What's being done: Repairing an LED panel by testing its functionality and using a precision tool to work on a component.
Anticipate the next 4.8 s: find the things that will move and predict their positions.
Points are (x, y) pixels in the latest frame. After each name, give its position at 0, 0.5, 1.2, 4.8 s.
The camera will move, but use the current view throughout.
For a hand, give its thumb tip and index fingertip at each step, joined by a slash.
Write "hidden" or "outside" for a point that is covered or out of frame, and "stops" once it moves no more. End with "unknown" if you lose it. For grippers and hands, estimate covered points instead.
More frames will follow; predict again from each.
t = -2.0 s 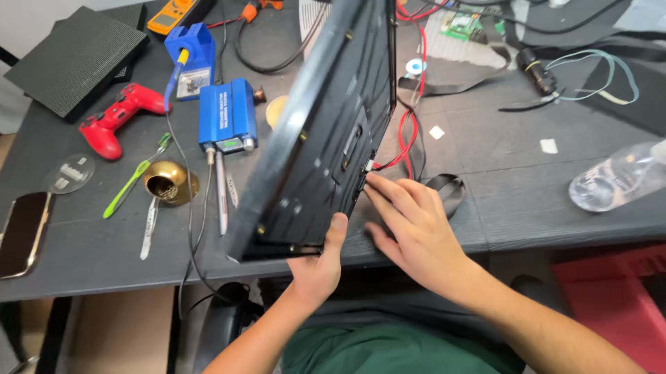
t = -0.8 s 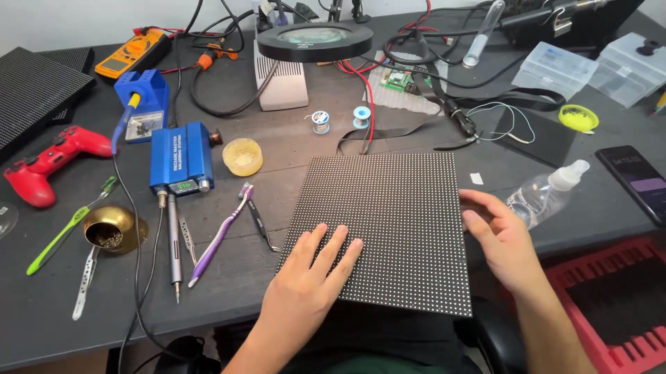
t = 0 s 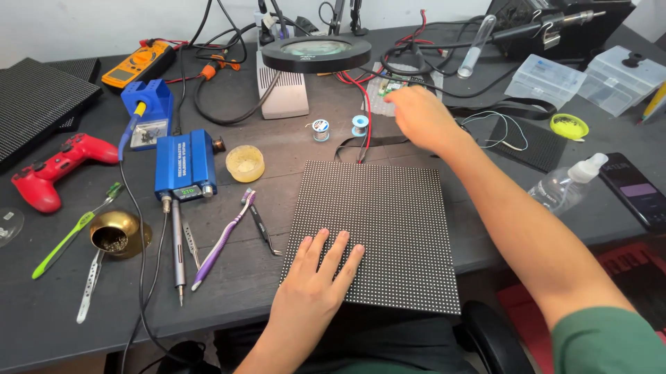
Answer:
left hand: (336, 266)/(359, 247) (335, 270)/(355, 249) (322, 301)/(359, 249) (343, 313)/(350, 276)
right hand: (402, 111)/(389, 101) (380, 103)/(381, 96) (380, 101)/(381, 96) (377, 107)/(378, 104)

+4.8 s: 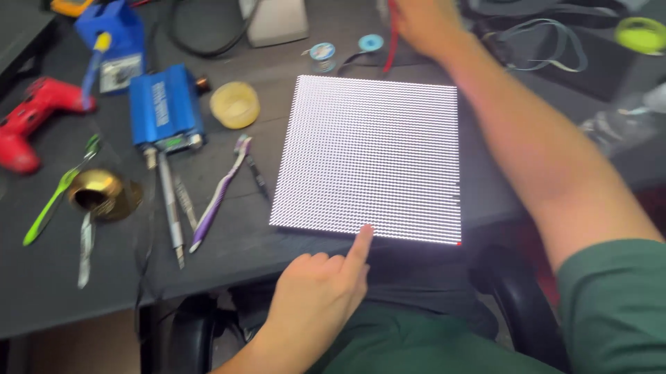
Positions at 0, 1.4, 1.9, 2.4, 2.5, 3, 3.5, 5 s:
left hand: (360, 267)/(368, 228) (360, 269)/(369, 232) (363, 266)/(375, 230) (383, 279)/(415, 239) (383, 280)/(414, 240) (394, 277)/(415, 241) (399, 277)/(406, 244) (391, 277)/(397, 242)

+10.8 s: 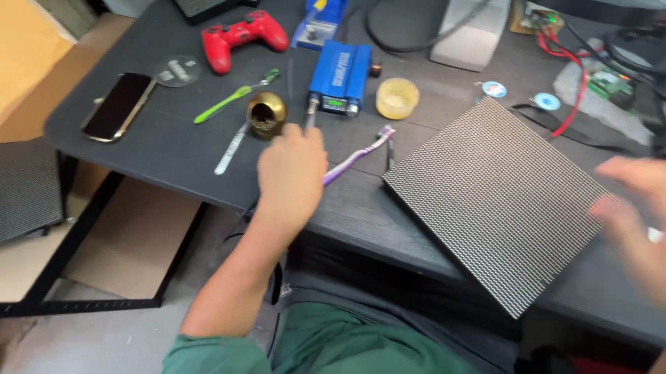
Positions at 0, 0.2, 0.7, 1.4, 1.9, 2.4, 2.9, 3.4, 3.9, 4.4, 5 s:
gray pen-shaped electric screwdriver: (310, 127) (314, 122) (327, 108) (465, 189) (473, 251) (460, 251) (460, 254) (493, 275) (506, 273) (504, 270) (501, 267)
left hand: (320, 152)/(310, 145) (316, 150)/(303, 141) (326, 141)/(320, 122) (483, 213)/(485, 194) (506, 271)/(492, 273) (491, 267)/(488, 256) (489, 271)/(488, 257) (499, 272)/(498, 272) (499, 288)/(504, 275) (492, 287)/(502, 279) (488, 289)/(496, 280)
right hand: (596, 201)/(603, 168) (520, 330)/(528, 255) (489, 307)/(516, 252) (467, 288)/(492, 233) (469, 264)/(483, 222) (464, 263)/(479, 217) (464, 265)/(480, 217) (467, 271)/(479, 218) (475, 285)/(469, 252) (466, 294)/(463, 247) (469, 292)/(463, 255)

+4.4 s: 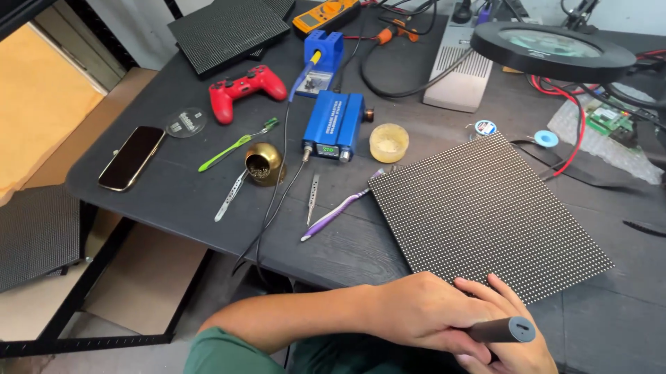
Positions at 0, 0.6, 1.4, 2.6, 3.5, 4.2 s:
gray pen-shaped electric screwdriver: (491, 330) (488, 327) (477, 322) (424, 263) (449, 287) (469, 298)
left hand: (477, 351)/(492, 339) (473, 353)/(485, 340) (471, 347)/(487, 328) (452, 288)/(453, 291) (461, 305)/(459, 291) (470, 317)/(469, 292)
right hand: (459, 351)/(456, 298) (460, 351)/(454, 308) (457, 345)/(451, 322) (456, 331)/(453, 324) (470, 316)/(470, 313) (468, 321)/(471, 307)

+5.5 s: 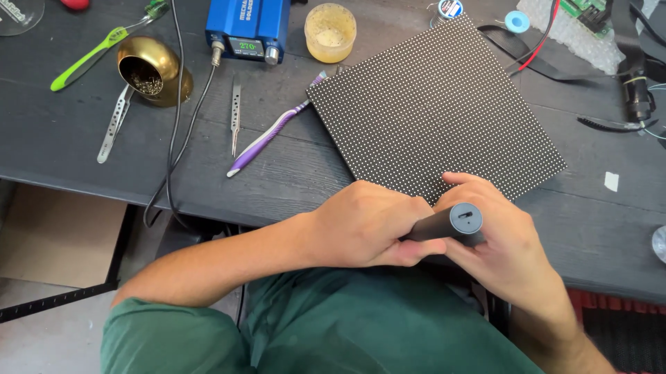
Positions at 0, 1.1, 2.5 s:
gray pen-shaped electric screwdriver: (437, 225) (429, 236) (398, 190)
left hand: (436, 251)/(421, 229) (431, 257)/(427, 226) (413, 212)/(401, 201)
right hand: (428, 244)/(442, 225) (407, 246)/(423, 199) (398, 237)/(408, 237)

